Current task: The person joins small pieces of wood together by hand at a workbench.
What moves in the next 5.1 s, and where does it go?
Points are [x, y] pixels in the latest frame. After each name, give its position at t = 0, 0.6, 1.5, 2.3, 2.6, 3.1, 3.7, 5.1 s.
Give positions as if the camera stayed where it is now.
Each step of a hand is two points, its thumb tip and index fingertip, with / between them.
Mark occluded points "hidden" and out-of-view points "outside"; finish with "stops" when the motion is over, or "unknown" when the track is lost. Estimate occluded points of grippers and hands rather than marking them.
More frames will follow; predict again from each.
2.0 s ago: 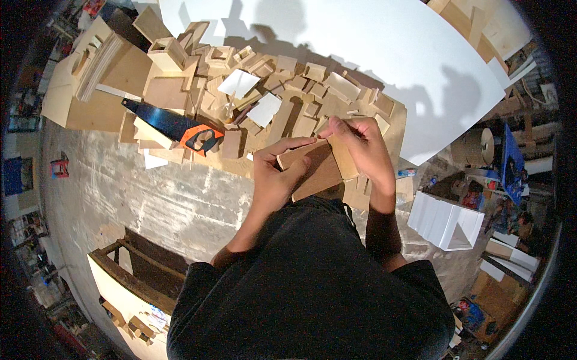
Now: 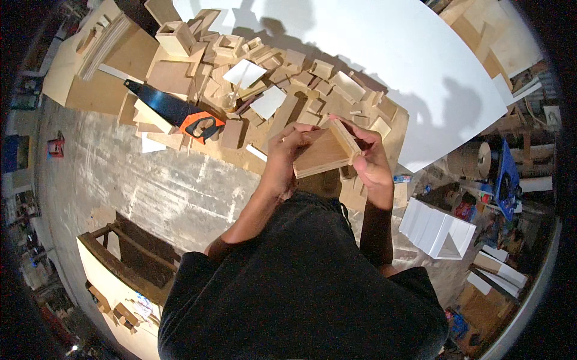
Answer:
square plywood panels: [319, 151] [320, 141] [317, 138] [326, 148] [325, 150] [334, 166] [337, 177] [322, 175]
narrow plywood piece: [344, 139] [352, 131] [350, 130] [362, 141] [360, 141] [367, 151] [366, 160] [356, 160]
left hand: [304, 137]/[315, 130] [305, 141]/[312, 121] [334, 161]/[313, 116] [345, 177]/[322, 123] [344, 178]/[320, 124] [348, 188]/[330, 134] [345, 197]/[333, 146] [340, 199]/[319, 147]
right hand: [358, 166]/[352, 129] [365, 153]/[343, 115] [358, 157]/[347, 111] [375, 186]/[355, 112] [373, 182]/[351, 114] [374, 190]/[353, 119] [373, 206]/[355, 121] [367, 201]/[347, 126]

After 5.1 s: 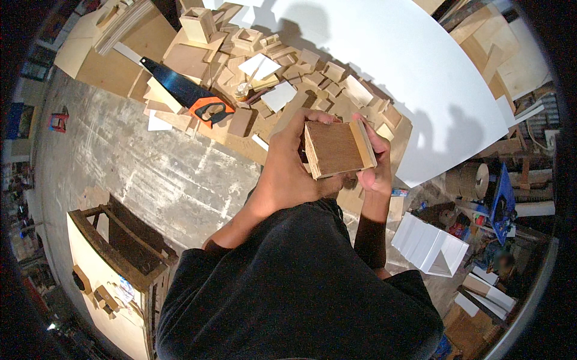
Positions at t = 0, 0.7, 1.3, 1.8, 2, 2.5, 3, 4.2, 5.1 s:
square plywood panels: [333, 148] [330, 138] [309, 132] [281, 175] [256, 158] [236, 115] [242, 117] [243, 119] [220, 99]
narrow plywood piece: [363, 144] [361, 135] [348, 126] [306, 166] hidden hidden hidden hidden hidden
wooden glue stick: [253, 73] [253, 73] [253, 73] [253, 73] [253, 73] [253, 73] [252, 79] [253, 78] [272, 65]
left hand: [347, 174]/[332, 122] [342, 162]/[328, 112] [318, 152]/[307, 114] [287, 189]/[284, 160] [262, 172]/[260, 147] [242, 127]/[236, 95] [235, 131]/[238, 97] [237, 134]/[240, 98] [222, 105]/[221, 93]
right hand: [373, 180]/[356, 114] [372, 168]/[351, 110] [352, 148]/[346, 110] [300, 175]/[308, 152] [295, 174]/[304, 151] [261, 85]/[270, 79] [259, 80]/[262, 84] [265, 77]/[266, 83] [314, 70]/[308, 72]

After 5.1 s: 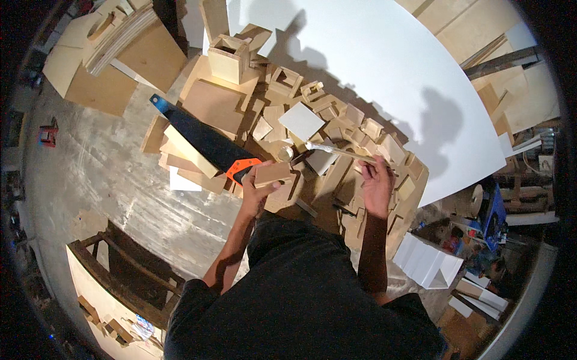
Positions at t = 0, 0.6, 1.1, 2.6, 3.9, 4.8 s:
square plywood panels: [273, 174] [312, 178] [333, 189] [329, 196] stops
wooden glue stick: [347, 154] [385, 201] [419, 209] [409, 223] [398, 229] [388, 235]
left hand: [279, 186]/[271, 163] [286, 195]/[322, 151] [297, 214]/[336, 164] [288, 227]/[329, 174] [292, 227]/[332, 179] [291, 223]/[327, 181]
right hand: [383, 160]/[375, 157] [431, 214]/[423, 203] [446, 231]/[440, 223] [425, 246]/[425, 239] [419, 246]/[418, 237] [409, 253]/[409, 245]

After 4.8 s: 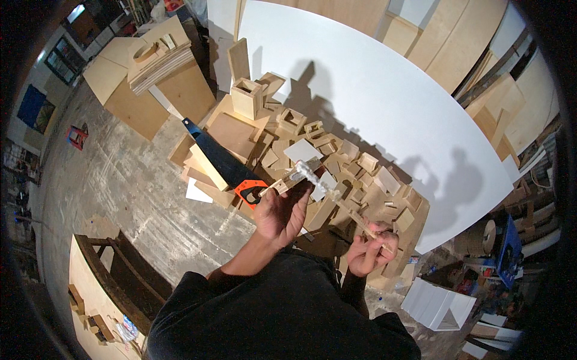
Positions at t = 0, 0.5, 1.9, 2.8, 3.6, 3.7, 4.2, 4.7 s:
wooden glue stick: [343, 206] [334, 211] [337, 202] [345, 193] [353, 181] [348, 187] [340, 197] [345, 192]
right hand: [378, 241]/[379, 235] [371, 247]/[373, 240] [383, 223]/[378, 212] [384, 218]/[379, 210] [390, 215]/[384, 207] [389, 219]/[383, 212] [386, 218]/[380, 210] [384, 214]/[378, 204]

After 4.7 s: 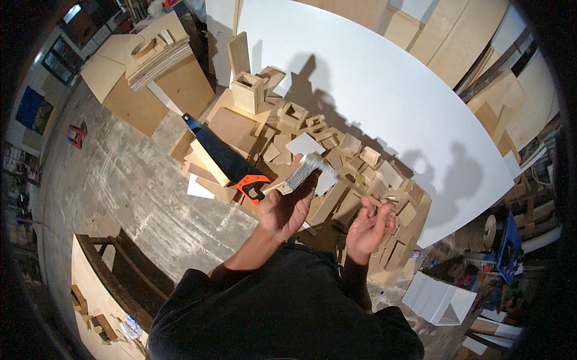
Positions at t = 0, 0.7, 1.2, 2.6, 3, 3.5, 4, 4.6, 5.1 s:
square plywood panels: [295, 175] [293, 172] [292, 170] [287, 166] [256, 172] [236, 173] [228, 179] [229, 189] [232, 199]
wooden glue stick: [350, 187] [350, 191] [350, 183] [337, 182] [336, 172] [301, 171] [293, 166] hidden hidden
left hand: [267, 191]/[301, 156] [267, 187]/[300, 155] [268, 186]/[300, 153] [265, 182]/[292, 150] [247, 184]/[258, 157] [226, 184]/[237, 161] [224, 193]/[230, 166] [223, 202]/[228, 176] [223, 213]/[227, 186]
right hand: [389, 210]/[383, 200] [391, 212]/[384, 204] [389, 208]/[383, 199] [375, 200]/[369, 193] [363, 186]/[360, 185] [309, 174]/[310, 172] [298, 166]/[300, 164] [295, 179]/[293, 175] [291, 174]/[294, 171]

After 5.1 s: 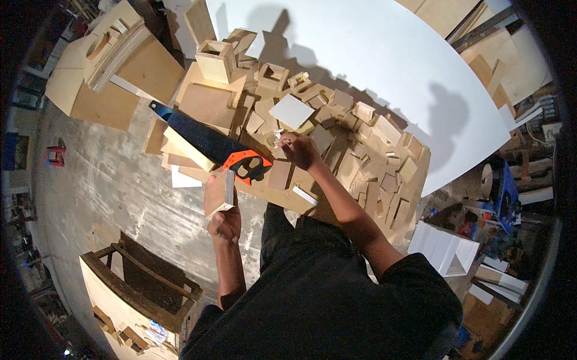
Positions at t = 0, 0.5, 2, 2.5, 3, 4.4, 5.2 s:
square plywood panels: [220, 193] [221, 207] [363, 227] [384, 245] [391, 246] [338, 267] [360, 254]
narrow plywood piece: hidden hidden [395, 208] [424, 232] [421, 223] [391, 247] [397, 245]
left hand: [214, 214]/[212, 176] [223, 229]/[214, 188] [381, 254]/[346, 186] [394, 271]/[369, 199] [398, 269]/[380, 204] [359, 289]/[321, 225] [376, 274]/[350, 217]
right hand: [281, 144]/[283, 141] [302, 142]/[304, 131] [390, 227]/[400, 193] [418, 250]/[430, 209] [428, 244]/[418, 197] [406, 281]/[390, 198] [398, 280]/[392, 208]

